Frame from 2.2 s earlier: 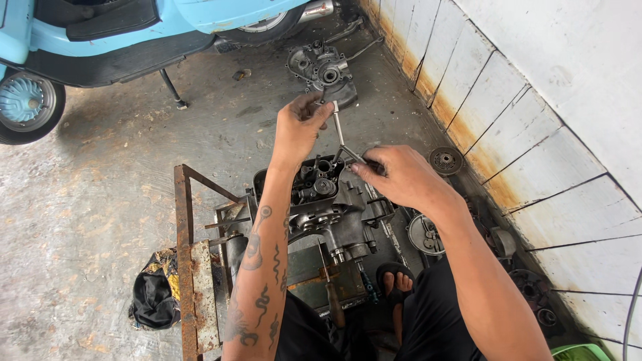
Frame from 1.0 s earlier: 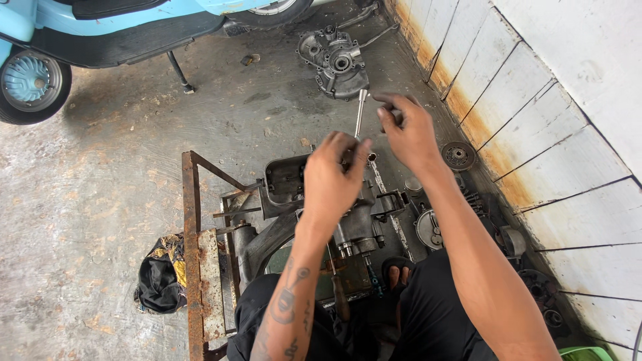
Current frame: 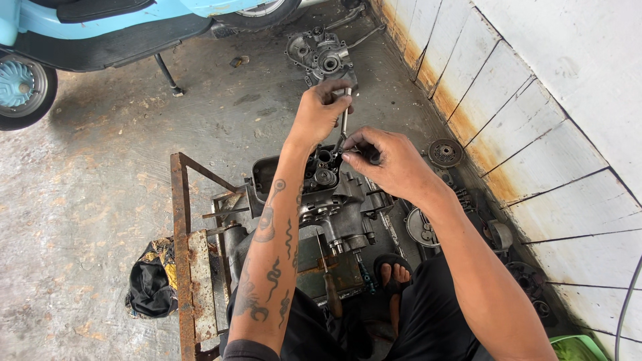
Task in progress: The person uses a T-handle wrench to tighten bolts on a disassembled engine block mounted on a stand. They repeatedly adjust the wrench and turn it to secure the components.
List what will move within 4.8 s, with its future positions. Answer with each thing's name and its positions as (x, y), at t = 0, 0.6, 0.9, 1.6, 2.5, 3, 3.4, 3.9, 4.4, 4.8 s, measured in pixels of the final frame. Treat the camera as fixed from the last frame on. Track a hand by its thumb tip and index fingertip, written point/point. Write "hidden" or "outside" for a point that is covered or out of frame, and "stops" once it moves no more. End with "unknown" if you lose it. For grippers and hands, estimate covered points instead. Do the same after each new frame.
left hand: (349, 98)/(349, 87) (326, 134)/(317, 133) (361, 152)/(347, 150) (358, 98)/(357, 84) (351, 146)/(337, 146) (330, 108)/(329, 100) (338, 90)/(342, 85) (327, 131)/(324, 134) (336, 129)/(341, 128) (345, 92)/(345, 87)
right hand: (349, 157)/(345, 148) (370, 116)/(381, 111) (351, 99)/(349, 85) (345, 161)/(336, 143) (357, 104)/(362, 96) (369, 151)/(355, 106) (359, 155)/(366, 158) (369, 116)/(383, 109) (370, 121)/(361, 103) (352, 159)/(364, 150)

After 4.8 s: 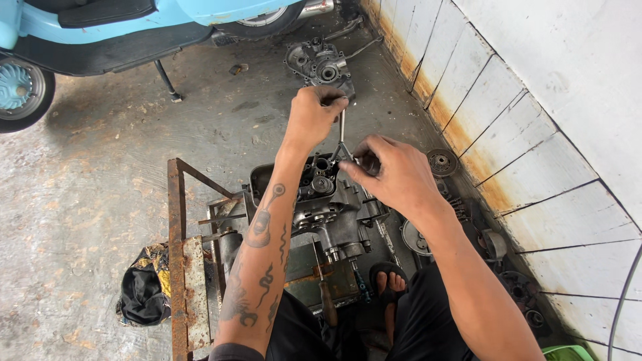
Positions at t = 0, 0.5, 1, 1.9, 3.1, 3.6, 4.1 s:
left hand: (343, 102)/(344, 96) (321, 117)/(319, 115) (360, 161)/(360, 160) (333, 103)/(333, 100) (336, 102)/(332, 93) (331, 105)/(325, 101) (326, 142)/(316, 135)
right hand: (350, 168)/(361, 158) (380, 142)/(383, 147) (351, 117)/(339, 92) (371, 168)/(369, 154) (363, 169)/(356, 152) (349, 159)/(355, 154) (367, 128)/(368, 115)

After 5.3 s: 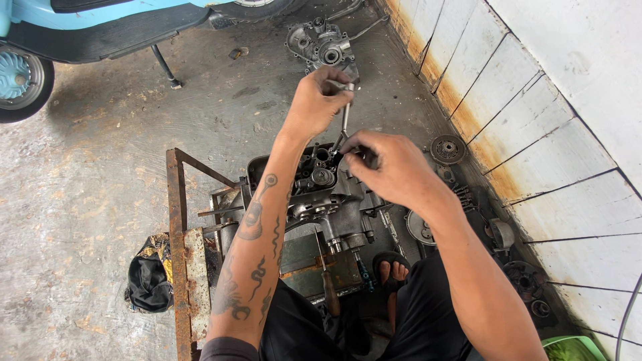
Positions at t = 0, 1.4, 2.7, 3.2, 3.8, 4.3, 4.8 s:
left hand: (355, 95)/(351, 82) (343, 91)/(343, 81) (329, 93)/(329, 83) (310, 103)/(308, 107) (341, 134)/(343, 126) (346, 91)/(347, 81) (331, 127)/(317, 125)
right hand: (350, 165)/(341, 153) (347, 160)/(342, 148) (361, 154)/(363, 141) (377, 127)/(395, 128) (369, 132)/(359, 92) (350, 162)/(354, 155) (378, 117)/(394, 110)

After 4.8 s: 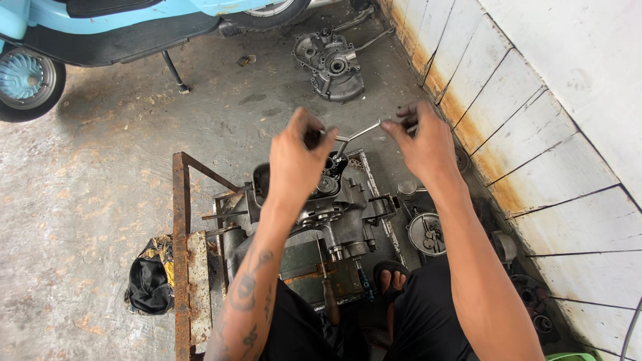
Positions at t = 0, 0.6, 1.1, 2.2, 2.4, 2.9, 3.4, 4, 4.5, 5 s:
left hand: (337, 136)/(323, 133) (322, 112)/(333, 115) (349, 99)/(349, 92) (346, 102)/(341, 87) (357, 106)/(345, 84) (331, 106)/(332, 100) (365, 161)/(359, 158) (357, 93)/(352, 80) (366, 165)/(371, 155) (366, 154)/(370, 147)
right hand: (383, 127)/(399, 120) (370, 154)/(351, 141) (367, 167)/(361, 153) (352, 173)/(356, 138) (358, 163)/(363, 155) (379, 155)/(378, 147) (360, 118)/(353, 84) (357, 169)/(352, 155) (370, 117)/(368, 98) (351, 162)/(360, 105)

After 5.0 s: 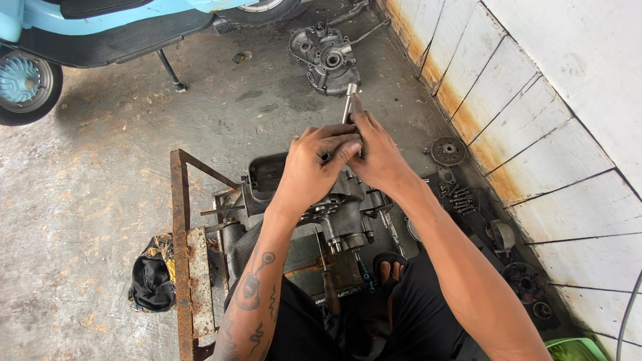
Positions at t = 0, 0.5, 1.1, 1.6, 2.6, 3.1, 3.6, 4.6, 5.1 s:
Y-shaped metal socket wrench: (344, 124) (344, 130) (345, 137) (347, 136) (346, 138) (347, 132) (341, 144) (352, 133) (353, 118)
left hand: (357, 142)/(361, 136) (317, 122)/(304, 100) (336, 148)/(342, 136) (338, 143)/(342, 137) (339, 148)/(338, 144) (339, 148)/(337, 143) (337, 144)/(337, 137) (346, 100)/(347, 83) (331, 95)/(328, 85)
right hand: (344, 152)/(351, 94) (354, 120)/(353, 122) (343, 120)/(337, 116) (367, 153)/(363, 148) (336, 174)/(363, 184) (382, 132)/(380, 121) (389, 117)/(381, 111) (378, 152)/(369, 130) (396, 115)/(376, 109)

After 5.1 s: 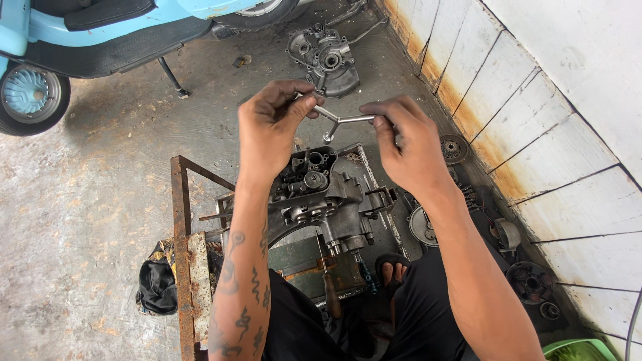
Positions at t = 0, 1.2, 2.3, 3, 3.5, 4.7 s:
Y-shaped metal socket wrench: (338, 120) (283, 150) (305, 149) (298, 155) stops
left hand: (315, 99)/(311, 89) (260, 124)/(263, 110) (286, 145)/(284, 141) (280, 131)/(290, 122) (280, 125)/(278, 114) (289, 117)/(287, 106)
right hand: (382, 117)/(362, 111) (310, 150)/(300, 150) (336, 141)/(334, 124) (299, 136)/(296, 110) (317, 176)/(317, 166) (315, 193)/(295, 135)

